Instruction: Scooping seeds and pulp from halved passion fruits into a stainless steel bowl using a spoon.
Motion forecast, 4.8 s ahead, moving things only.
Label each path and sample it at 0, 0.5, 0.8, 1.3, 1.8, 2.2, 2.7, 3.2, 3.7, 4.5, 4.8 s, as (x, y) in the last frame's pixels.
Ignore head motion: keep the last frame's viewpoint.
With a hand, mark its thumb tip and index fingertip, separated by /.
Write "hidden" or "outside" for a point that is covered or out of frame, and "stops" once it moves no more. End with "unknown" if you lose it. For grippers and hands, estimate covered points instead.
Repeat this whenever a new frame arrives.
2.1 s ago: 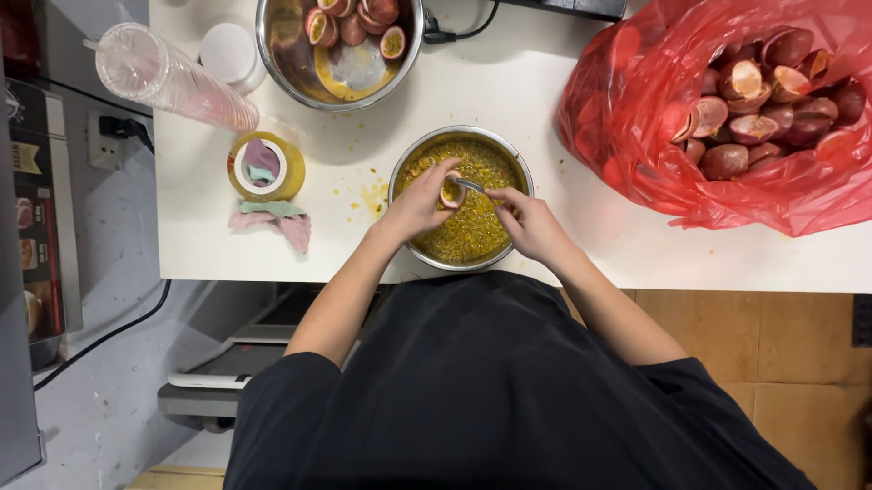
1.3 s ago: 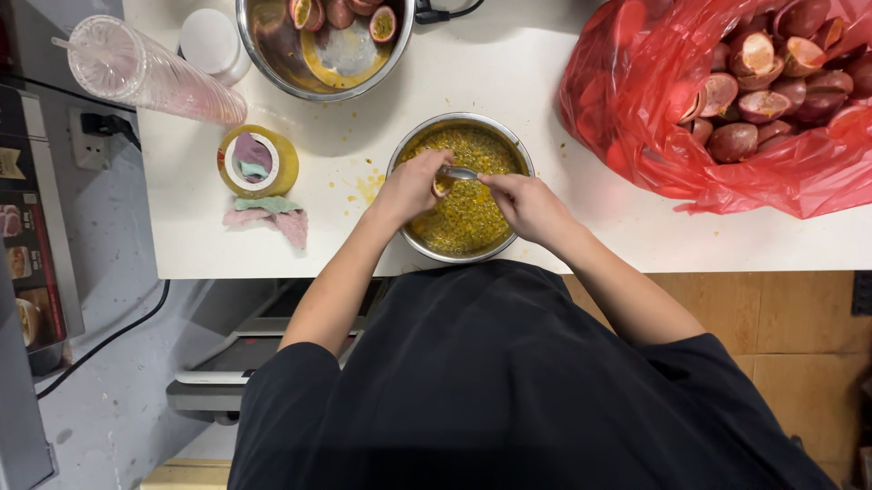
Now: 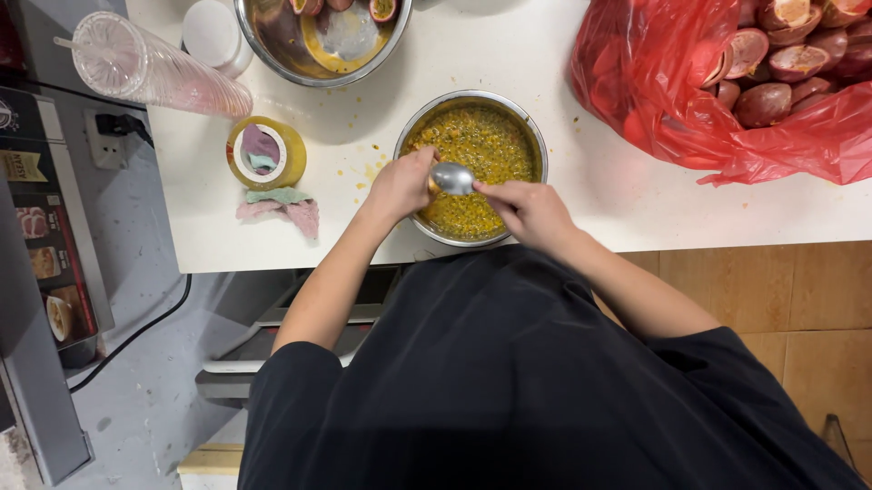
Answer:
metal spoon: (463, 181) (466, 186) (457, 191) (456, 182) (475, 176) (470, 176) (466, 185) (433, 202) (432, 202) (763, 6) outside
passion fruit half: (431, 181) (434, 180) (429, 178) (432, 174) (435, 177) (438, 180) (403, 187) (402, 199) (395, 193) (746, 79) hidden
left hand: (424, 191)/(433, 162) (437, 191)/(434, 168) (427, 184)/(433, 162) (427, 177)/(436, 164) (447, 170)/(454, 153) (441, 171)/(446, 154) (400, 202)/(401, 164) (402, 212)/(395, 171) (395, 211)/(391, 169) (488, 184)/(474, 126) (391, 53)/(364, 14)
right hand: (490, 203)/(473, 188) (493, 205)/(476, 191) (480, 208)/(466, 194) (479, 199)/(466, 188) (500, 196)/(488, 184) (496, 197)/(483, 184) (493, 204)/(480, 189) (457, 219)/(441, 206) (456, 217)/(441, 207) (723, 88)/(822, 46) outside

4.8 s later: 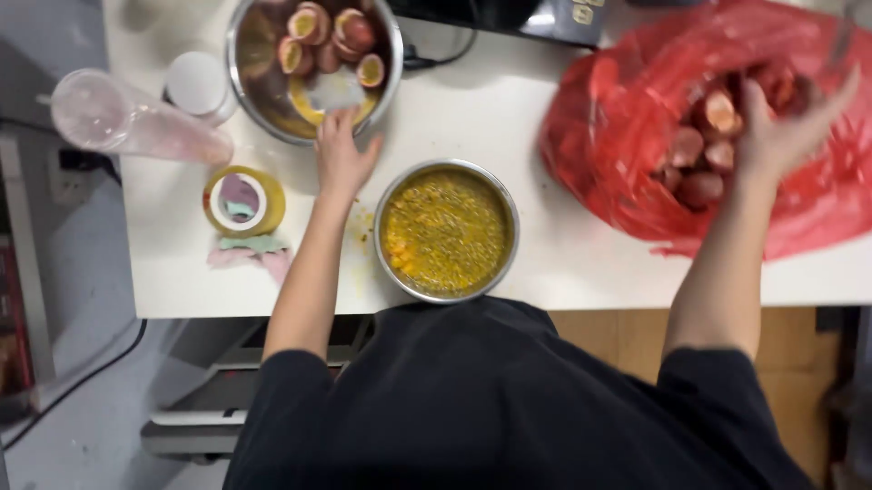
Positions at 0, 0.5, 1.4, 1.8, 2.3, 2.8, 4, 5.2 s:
metal spoon: (842, 54) (602, 153) (435, 233) (440, 258) (452, 277) (453, 249) (427, 248) (453, 256)
passion fruit half: (354, 30) (373, 105) (408, 238) (421, 255) (434, 251) (436, 242) (412, 234) (442, 242)
left hand: (378, 139)/(355, 106) (343, 46)/(342, 31) (389, 216)/(416, 212) (411, 231)/(430, 227) (430, 231)/(445, 222) (438, 228)/(449, 219) (411, 212)/(423, 221) (440, 222)/(448, 229)
right hand: (744, 98)/(842, 66) (576, 192)/(608, 162) (459, 262)/(449, 232) (470, 281)/(450, 258) (479, 295)/(461, 277) (472, 269)/(459, 255) (452, 275)/(433, 254) (476, 273)/(458, 257)

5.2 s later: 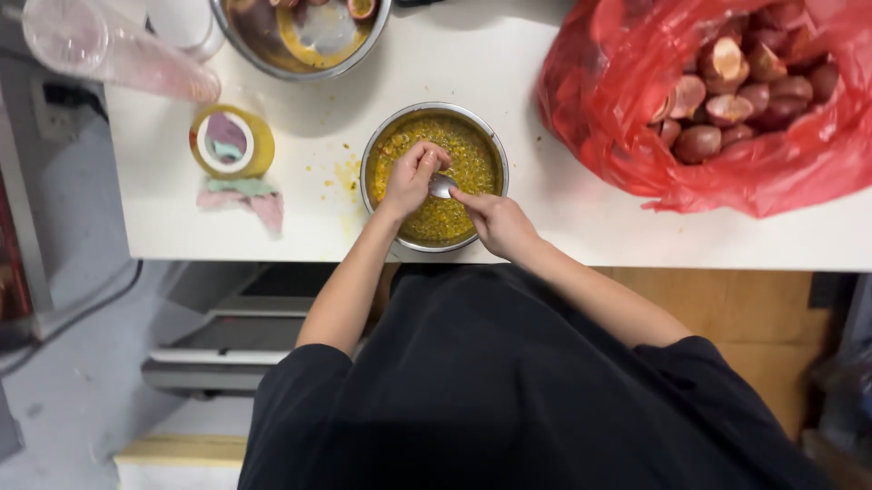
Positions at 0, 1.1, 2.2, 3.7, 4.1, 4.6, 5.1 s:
metal spoon: (446, 188) (394, 179) (384, 181) (435, 146) (488, 151) (465, 165) (444, 178)
steel bowl of pulp: (435, 177) (435, 177) (435, 177) (435, 177) (435, 177) (435, 177) (438, 139)
passion fruit half: (435, 171) (365, 169) (358, 162) (432, 181) (485, 200) (762, 99) hidden
left hand: (434, 152)/(442, 161) (353, 152)/(365, 149) (348, 146)/(362, 145) (416, 167)/(424, 154) (473, 187)/(476, 172) (382, 150)/(392, 145) (388, 184)/(403, 190)
right hand: (468, 208)/(450, 189) (415, 209)/(399, 185) (407, 211)/(391, 184) (420, 204)/(462, 128) (474, 218)/(515, 147) (792, 112)/(817, 100) (465, 205)/(456, 179)

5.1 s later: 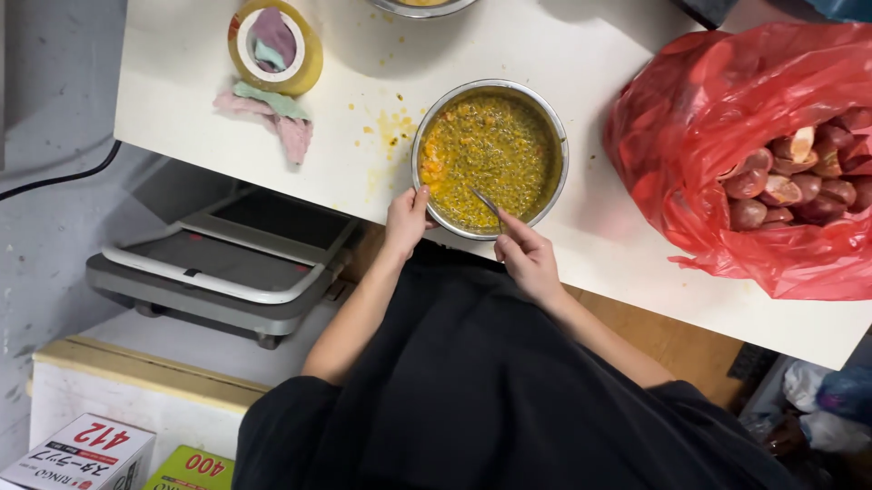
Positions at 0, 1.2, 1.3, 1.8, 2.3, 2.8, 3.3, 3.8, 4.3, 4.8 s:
metal spoon: (490, 206) (429, 220) (420, 213) (391, 198) (399, 138) (394, 116) (398, 126) (380, 153) (361, 174) (361, 141)
steel bowl of pulp: (489, 159) (471, 145) stops
left hand: (426, 188)/(437, 196) (271, 193)/(300, 196) (269, 195)/(296, 198) (265, 204)/(291, 207) (303, 217)/(321, 218) (348, 224)/(370, 235) (353, 226)/(374, 234) (354, 232)/(373, 237) (351, 229)/(372, 235) (346, 228)/(369, 234)
right hand: (503, 238)/(502, 210) (425, 244)/(428, 224) (420, 240)/(424, 220) (398, 227)/(400, 207) (402, 178)/(406, 148) (398, 149)/(399, 123) (403, 166)/(402, 136) (395, 191)/(389, 165) (385, 200)/(374, 173) (380, 177)/(369, 152)

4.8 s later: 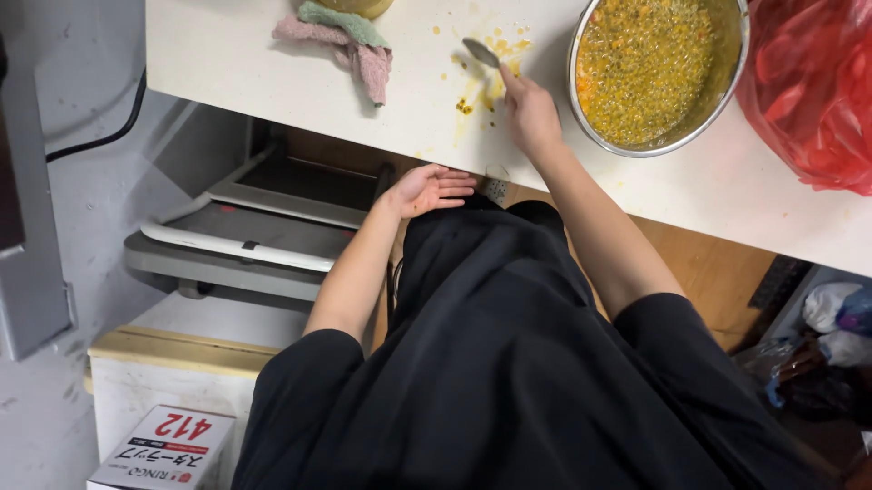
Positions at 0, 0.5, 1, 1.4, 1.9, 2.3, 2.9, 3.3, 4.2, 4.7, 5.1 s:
metal spoon: (488, 57) (516, 88) (530, 79) (474, 115) (495, 107) (500, 135) (553, 116) (503, 102) (467, 116) (459, 125) (472, 116)
left hand: (445, 169)/(469, 176) (447, 169)/(472, 178) (451, 165)/(473, 175) (449, 166)/(471, 175) (444, 165)/(466, 174) (421, 147)/(449, 158) (420, 144)/(449, 157) (421, 146)/(448, 156) (429, 150)/(456, 166) stops
right hand: (508, 104)/(496, 72) (535, 130)/(525, 95) (535, 128)/(532, 94) (508, 149)/(497, 121) (519, 151)/(507, 121) (522, 169)/(515, 144) (554, 160)/(551, 141) (517, 147)/(511, 118) (493, 155)/(478, 124) (485, 159)/(473, 129) (494, 158)/(482, 128)

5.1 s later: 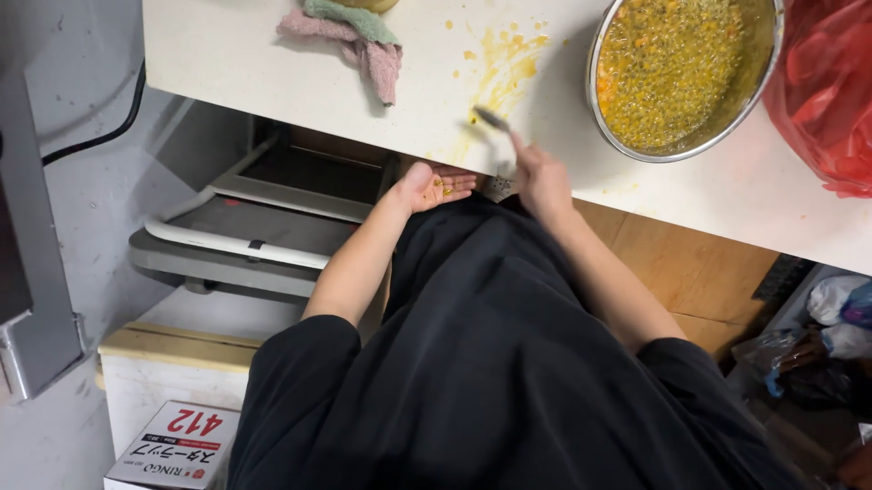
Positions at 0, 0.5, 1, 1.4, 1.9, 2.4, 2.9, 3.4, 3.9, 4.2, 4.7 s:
metal spoon: (497, 122) (542, 133) outside (842, 43) (806, 43) outside (868, 19) (867, 13) outside outside outside
steel bowl of pulp: (684, 68) (684, 68) (684, 68) (691, 63) (649, 70) (629, 52) stops
left hand: (444, 158)/(467, 169) (445, 164)/(468, 176) (724, 76)/(738, 26) outside outside/(606, 17) outside outside outside outside outside outside
right hand: (518, 166)/(507, 135) (567, 180)/(559, 150) (818, 149)/(843, 121) (818, 85)/(828, 63) (802, 85)/(796, 66) (852, 85)/(869, 60) (835, 63)/(857, 35) (835, 55)/(852, 31) (803, 30)/(816, 1) (845, 13)/outside (816, 57)/(833, 3)

